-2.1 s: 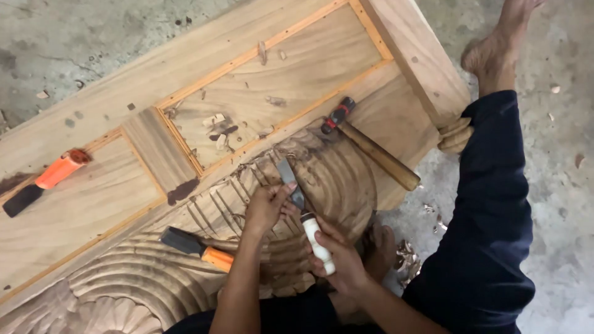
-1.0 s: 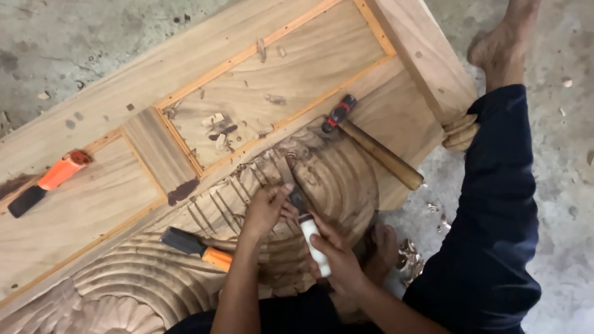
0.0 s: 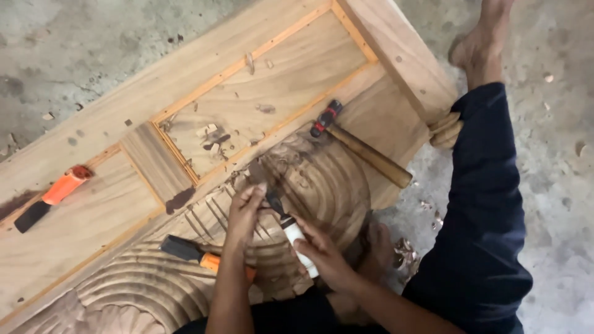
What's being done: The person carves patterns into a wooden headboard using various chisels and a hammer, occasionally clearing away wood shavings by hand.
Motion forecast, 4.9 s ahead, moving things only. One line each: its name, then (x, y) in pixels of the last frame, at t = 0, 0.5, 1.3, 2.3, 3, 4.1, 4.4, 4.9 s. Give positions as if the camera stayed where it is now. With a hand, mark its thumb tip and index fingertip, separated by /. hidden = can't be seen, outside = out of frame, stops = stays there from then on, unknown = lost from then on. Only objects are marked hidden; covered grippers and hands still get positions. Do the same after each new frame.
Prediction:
white-handled wide chisel: (284, 217) (299, 221) (299, 218) (293, 216) (293, 212) (328, 253) (333, 259) (334, 258)
left hand: (260, 183)/(270, 189) (283, 190)/(280, 200) (279, 187)/(275, 200) (274, 187)/(276, 197) (273, 185)/(275, 195) (309, 228)/(306, 229) (308, 227)/(305, 232) (305, 223)/(304, 228)
right hand: (296, 241)/(294, 214) (320, 238)/(306, 227) (317, 230)/(304, 222) (313, 229)/(300, 220) (316, 222)/(302, 217) (350, 269)/(336, 250) (353, 271)/(337, 257) (355, 271)/(338, 256)

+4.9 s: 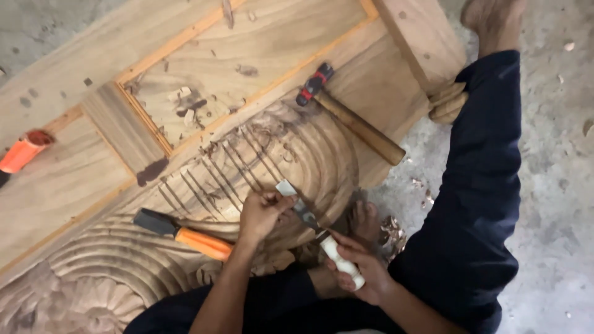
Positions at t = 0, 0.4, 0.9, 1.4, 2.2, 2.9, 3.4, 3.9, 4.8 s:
white-handled wide chisel: (321, 234) (318, 231) (311, 226) (296, 211) (322, 239) (320, 237) (308, 229) (290, 221) (316, 226)
left hand: (293, 198)/(293, 202) (292, 198)/(291, 205) (286, 192)/(285, 202) (272, 180)/(276, 189) (291, 205)/(289, 207) (288, 200)/(287, 203) (282, 193)/(281, 198) (263, 182)/(265, 187) (283, 192)/(280, 194)
right hand: (341, 248)/(326, 232) (339, 246)/(324, 231) (330, 243)/(318, 225) (313, 228)/(302, 211) (344, 250)/(330, 239) (340, 247)/(324, 235) (330, 242)/(316, 229) (312, 234)/(299, 220) (341, 233)/(326, 232)

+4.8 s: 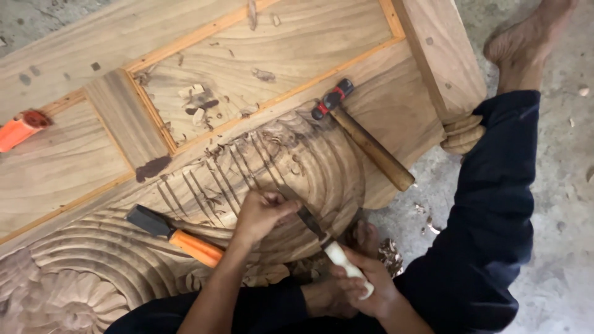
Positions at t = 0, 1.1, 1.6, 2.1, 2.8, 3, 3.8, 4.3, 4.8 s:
white-handled wide chisel: (325, 240) (304, 220) (340, 209) (321, 225) (322, 210) (323, 220) (321, 208) (321, 220) (315, 207)
left hand: (295, 202)/(292, 204) (278, 185)/(282, 184) (296, 228)/(289, 194) (312, 243)/(304, 234) (309, 228)/(320, 234) (307, 228)/(321, 233) (307, 224)/(318, 236) (304, 228)/(317, 236) (297, 216)/(310, 225)
right hand: (348, 250)/(333, 247) (336, 249)/(320, 227) (347, 255)/(345, 226) (322, 273)/(322, 238) (314, 256)/(319, 224) (310, 261)/(317, 229) (312, 259)/(318, 227) (306, 264)/(313, 229) (304, 244)/(310, 211)

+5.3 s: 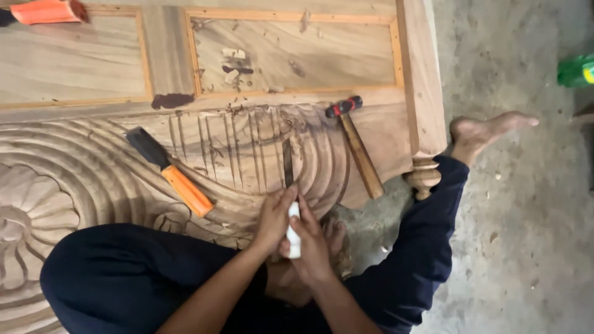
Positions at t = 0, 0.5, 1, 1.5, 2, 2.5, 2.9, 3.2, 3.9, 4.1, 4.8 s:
white-handled wide chisel: (291, 197) (329, 197) (308, 200) (9, 139) (5, 189) (11, 206) stops
left hand: (292, 190)/(299, 205) (282, 202)/(276, 172) (301, 229)/(299, 204) (31, 157)/(0, 149) (38, 207)/(1, 191) (103, 234)/(84, 211) (107, 234)/(80, 207) (99, 230)/(78, 202) (104, 225)/(98, 204) (104, 226)/(97, 208) outside
right hand: (293, 217)/(297, 196) (318, 222)/(326, 203) (303, 231)/(316, 205) (292, 234)/(297, 213) (291, 233)/(297, 216) (295, 236)/(300, 218) (299, 223)/(295, 204) (293, 206)/(287, 202) outside outside outside

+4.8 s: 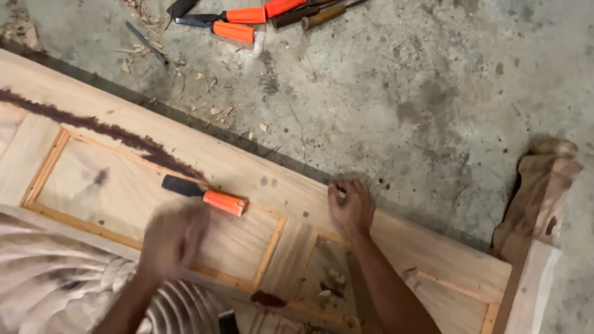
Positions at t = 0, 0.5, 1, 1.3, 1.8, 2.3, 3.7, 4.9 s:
narrow orange-handled chisel: (214, 28) (214, 28) (264, 37) (273, 57) (284, 61) (212, 248) outside outside
thin chisel with dark wooden handle: (311, 10) (311, 10) (311, 10) (316, 38) (296, 42) (221, 214) outside outside
left hand: (189, 224)/(191, 210) (235, 39)/(223, 31) (263, 38)/(258, 19) (286, 55)/(285, 44) (285, 73)/(277, 61) (235, 251)/(231, 239) outside outside
right hand: (331, 187)/(336, 187) (338, 197)/(342, 196) (338, 198)/(342, 195) (338, 201)/(341, 198) (335, 199)/(337, 196) (334, 194)/(339, 194) outside outside

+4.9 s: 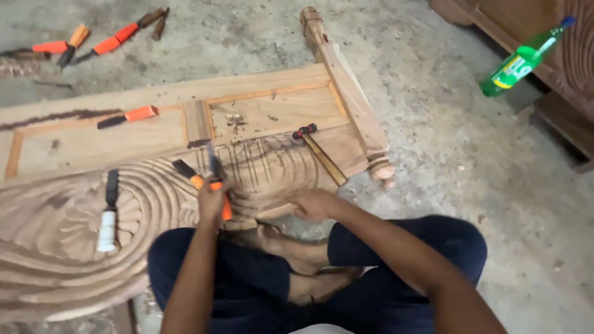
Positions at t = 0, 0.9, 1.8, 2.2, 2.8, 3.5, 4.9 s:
narrow orange-handled chisel: (218, 182) (237, 158) (230, 139) (250, 144) (281, 160) (252, 153) (257, 153)
thin chisel with dark wooden handle: (220, 169) (242, 148) (217, 136) (202, 121) stops
hammer with red-black head and wooden handle: (321, 155) (321, 155) (303, 147) (312, 143) (310, 151) stops
left hand: (234, 182)/(226, 174) (249, 159)/(243, 156) (240, 138)/(229, 135) (254, 140)/(248, 135) (221, 145)/(217, 136) (251, 148)/(249, 156) (256, 137)/(257, 147)
right hand: (297, 212)/(285, 199) (310, 223)/(304, 215) (306, 163)/(314, 148) (312, 159)/(320, 147) (271, 176)/(278, 168) (253, 168)/(258, 151) (257, 168)/(265, 156)

